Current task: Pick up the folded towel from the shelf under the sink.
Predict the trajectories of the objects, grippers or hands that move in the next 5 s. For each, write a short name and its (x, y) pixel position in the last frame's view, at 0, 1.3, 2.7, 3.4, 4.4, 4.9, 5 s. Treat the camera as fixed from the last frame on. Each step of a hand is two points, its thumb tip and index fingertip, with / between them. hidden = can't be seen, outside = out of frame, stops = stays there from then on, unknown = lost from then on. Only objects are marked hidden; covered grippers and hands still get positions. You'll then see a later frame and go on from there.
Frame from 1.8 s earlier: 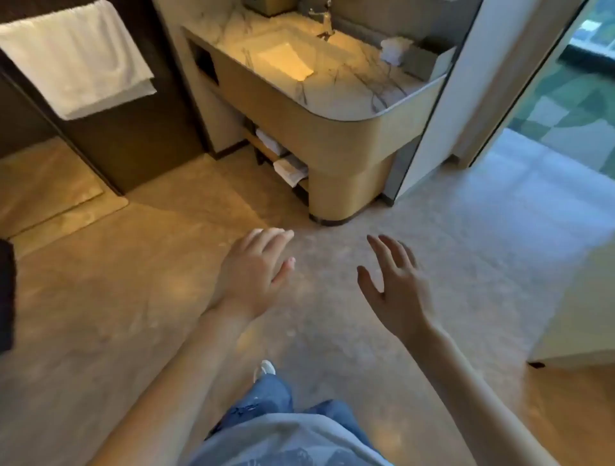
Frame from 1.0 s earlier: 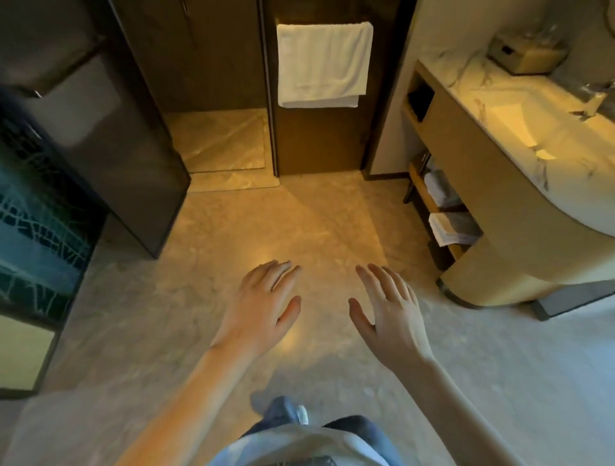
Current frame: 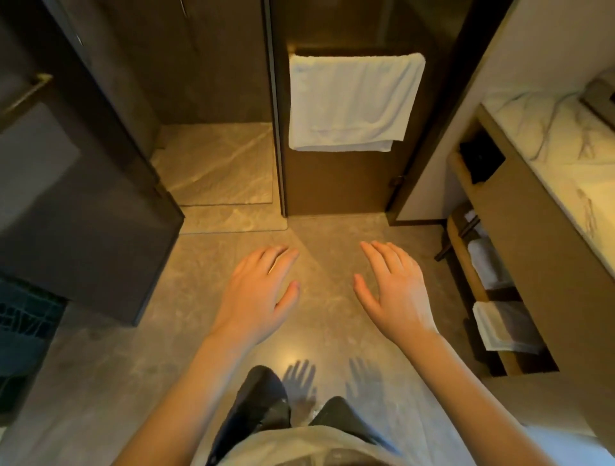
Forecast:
white towel: (506, 327) (506, 327) (506, 327) (506, 327) (486, 326) (468, 319) (467, 315)
left hand: (296, 279)/(295, 254) (437, 242)/(452, 243) (469, 304)/(478, 304) (487, 311)/(497, 311) (468, 318)/(483, 310) (459, 308)/(473, 305) (460, 304)/(474, 301)
right hand: (357, 274)/(365, 246) (476, 277)/(492, 284) (475, 322)/(486, 327) (501, 332)/(514, 335) (477, 339)/(485, 342) (463, 326)/(480, 328) (462, 321)/(480, 325)

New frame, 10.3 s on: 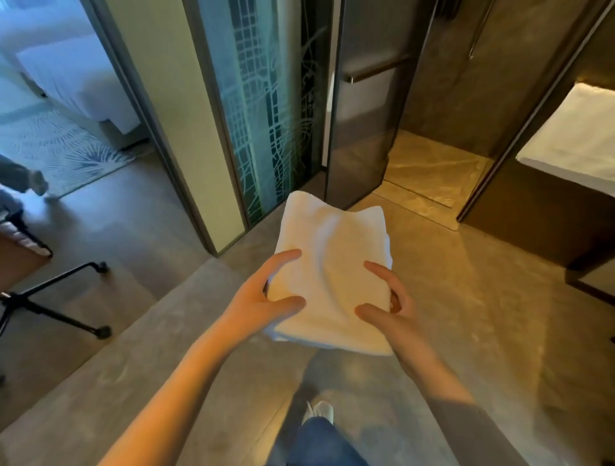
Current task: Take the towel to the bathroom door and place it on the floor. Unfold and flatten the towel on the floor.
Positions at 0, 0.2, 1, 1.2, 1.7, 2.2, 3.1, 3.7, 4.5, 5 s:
white towel: (332, 274) (355, 215) (427, 115) (454, 103) (508, 96) (494, 122) (418, 226) (417, 232) stops
left hand: (303, 297)/(302, 248) (329, 235)/(328, 194) (403, 126)/(415, 103) (430, 114)/(443, 94) (487, 108)/(492, 92) (474, 133)/(480, 120) (411, 229)/(414, 221) (417, 233)/(420, 227) (420, 240)/(423, 233) (424, 244)/(428, 238)
right hand: (357, 310)/(364, 266) (375, 253)/(383, 213) (434, 145)/(449, 120) (459, 130)/(477, 109) (511, 117)/(524, 100) (496, 139)/(506, 125) (421, 235)/(427, 227) (420, 233)/(425, 228) (429, 241)/(434, 236) (431, 243)/(436, 238)

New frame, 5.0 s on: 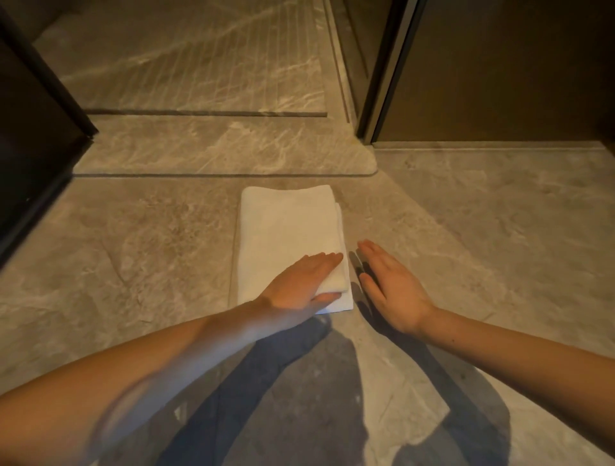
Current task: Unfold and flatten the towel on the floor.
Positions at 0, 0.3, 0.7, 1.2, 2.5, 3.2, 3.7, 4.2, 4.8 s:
white towel: (293, 250) (291, 251) (291, 255) (254, 256) (234, 260) (218, 277) (122, 296) (111, 295) (110, 297)
left hand: (340, 291)/(339, 253) (322, 256)/(322, 231) (302, 246)/(302, 212) (185, 258)/(171, 230) (208, 279)/(204, 250) (179, 290)/(186, 259) (79, 329)/(71, 294) (58, 341)/(57, 307) outside
right hand: (361, 272)/(360, 240) (335, 266)/(335, 228) (311, 238)/(307, 221) (205, 228)/(197, 210) (253, 252)/(237, 230) (232, 281)/(244, 241) (141, 281)/(130, 246) (108, 303)/(106, 269) (106, 304)/(106, 269)

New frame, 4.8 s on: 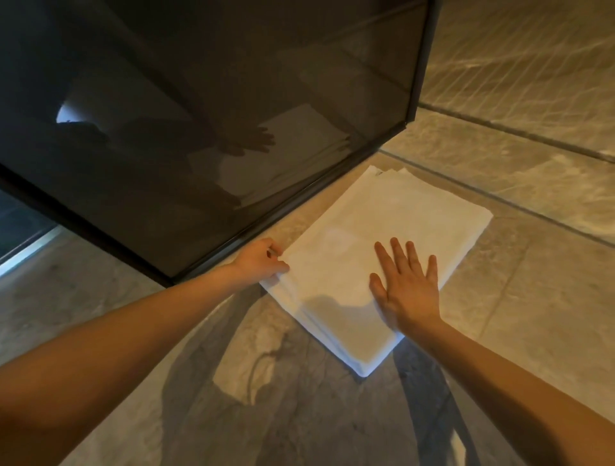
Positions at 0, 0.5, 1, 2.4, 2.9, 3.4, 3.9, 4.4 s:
white towel: (370, 264) (370, 265) (371, 267) (446, 304) (442, 310) (427, 351) (419, 331) (396, 304)
left hand: (288, 268)/(282, 257) (296, 265)/(326, 251) (335, 288)/(375, 271) (528, 319)/(550, 317) (484, 316)/(503, 292) (480, 334)/(488, 298) (411, 314)/(422, 281) (375, 287)/(381, 256)
right hand: (373, 270)/(382, 241) (374, 272)/(381, 242) (360, 225)/(361, 211) outside (537, 333)/(561, 305) (523, 314)/(532, 275) (453, 317)/(451, 276) (408, 282)/(414, 251)

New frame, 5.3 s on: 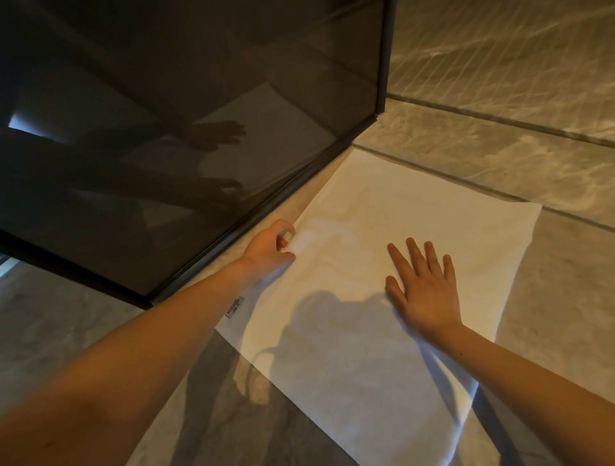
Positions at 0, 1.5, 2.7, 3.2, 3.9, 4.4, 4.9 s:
white towel: (380, 303) (391, 306) (459, 351) (467, 344) (449, 331) (450, 313) (463, 323)
left hand: (291, 257)/(295, 235) (363, 305)/(422, 284) outside outside (516, 288)/(522, 258) (515, 289)/(521, 256) (528, 291)/(536, 261)
right hand: (391, 278)/(394, 245) (408, 253)/(395, 249) outside outside (581, 303)/(594, 274) outside outside

